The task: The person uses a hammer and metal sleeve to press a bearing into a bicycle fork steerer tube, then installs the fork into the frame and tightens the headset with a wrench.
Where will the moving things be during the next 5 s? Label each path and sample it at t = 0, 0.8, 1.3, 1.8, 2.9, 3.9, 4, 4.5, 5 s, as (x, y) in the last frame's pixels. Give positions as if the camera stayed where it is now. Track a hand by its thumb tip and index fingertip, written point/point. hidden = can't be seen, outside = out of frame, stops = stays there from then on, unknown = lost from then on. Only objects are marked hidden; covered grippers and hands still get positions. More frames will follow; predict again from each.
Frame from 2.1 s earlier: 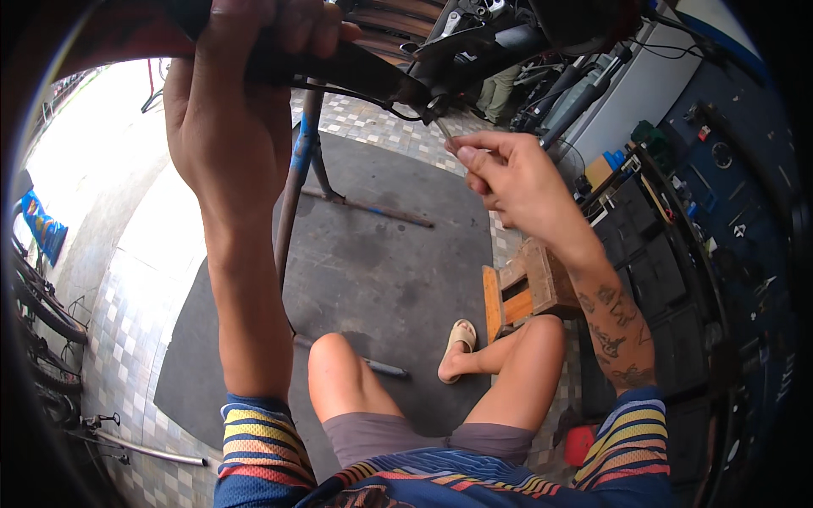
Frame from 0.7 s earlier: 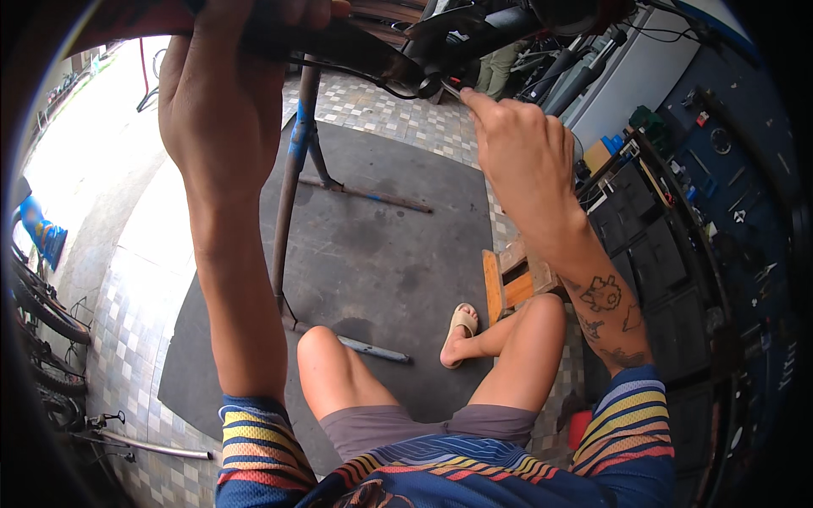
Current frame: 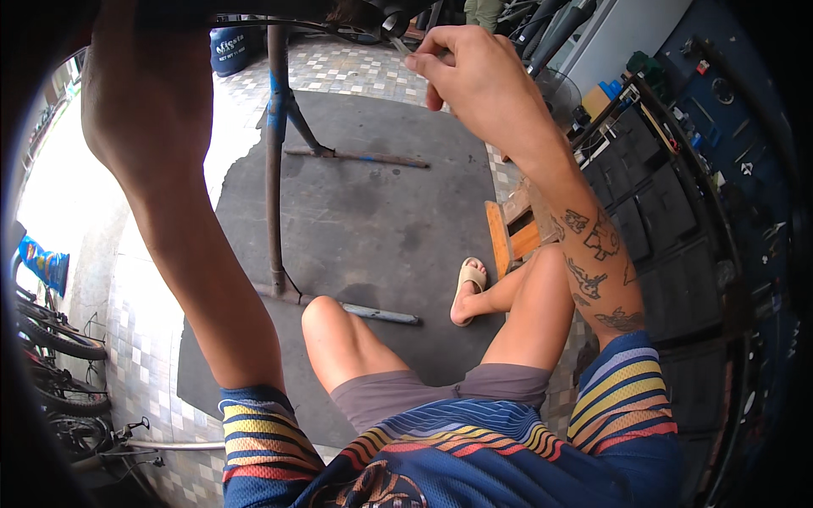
small metal-handled cleaning brush: (408, 53) (393, 49) (398, 49) (398, 46) (381, 48) hidden hidden (534, 209) (740, 318)
right hand: (413, 53)/(423, 68) (403, 52)/(407, 57) (405, 49)/(411, 78) (402, 55)/(404, 82) (387, 51)/(399, 70) (385, 67)/(386, 62) (383, 75)/(387, 75) (551, 220)/(542, 239) (738, 318)/(733, 323)

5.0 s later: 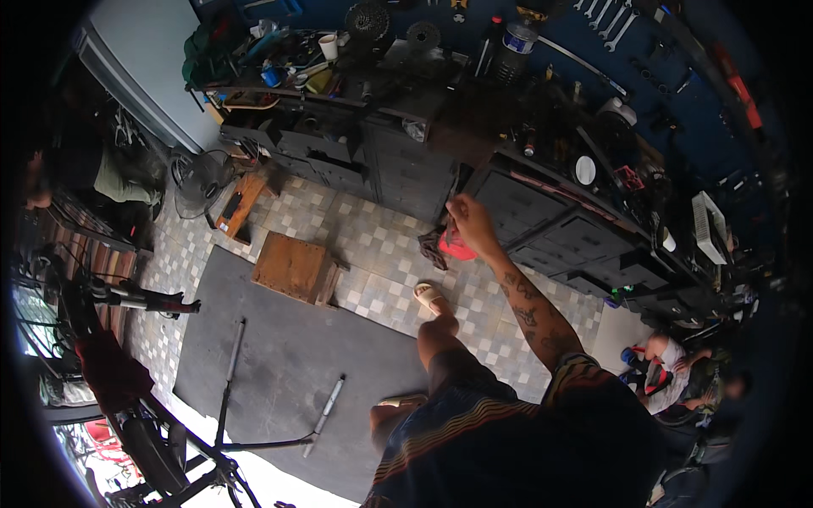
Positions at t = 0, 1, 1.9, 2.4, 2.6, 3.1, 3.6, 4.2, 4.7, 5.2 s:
dark brown rag: (462, 133) (389, 199) (237, 457) (258, 466) (273, 476) (236, 451) (257, 453) (246, 467) (254, 455) (245, 465)
left hand: (261, 499)/(261, 498) (393, 270)/(350, 247) outside outside stops
right hand: (449, 204)/(449, 209) (392, 171)/(382, 173) (250, 463)/(249, 459) (242, 467)/(243, 470) (251, 461)/(250, 460) (257, 456)/(262, 456) (238, 459)/(237, 458) (243, 444)/(239, 450) (241, 464)/(236, 456) (240, 462)/(240, 468)

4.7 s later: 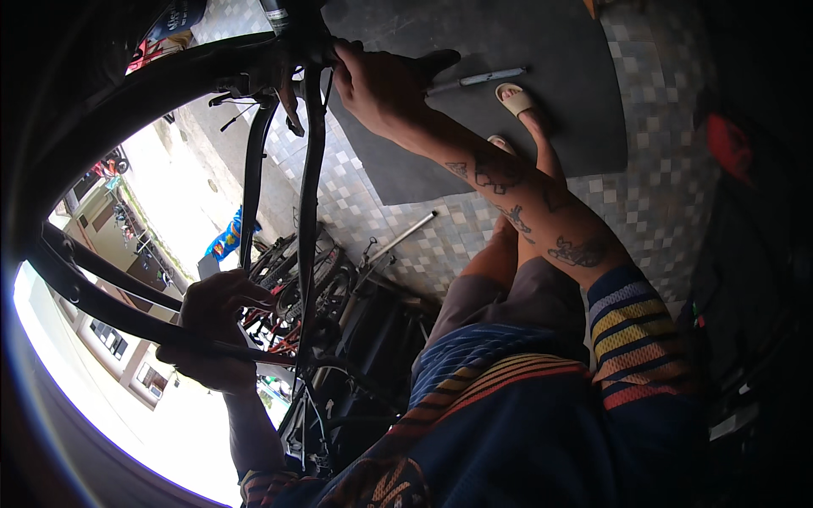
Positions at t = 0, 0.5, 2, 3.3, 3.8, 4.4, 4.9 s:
dark brown rag: (426, 66) (379, 79) (379, 58) (378, 21) (408, 59) (357, 103) (400, 41)
left hand: (149, 354)/(230, 271) (149, 353)/(229, 270) (159, 369)/(243, 274) (160, 373)/(246, 284) (159, 361)/(238, 275) (158, 369)/(243, 281) (160, 371)/(240, 282)
right hand: (334, 71)/(335, 50) (341, 65)/(327, 79) (368, 81)/(363, 60) (336, 56)/(361, 65) (371, 86)/(392, 80) (349, 45)/(330, 53) (336, 69)/(345, 79)

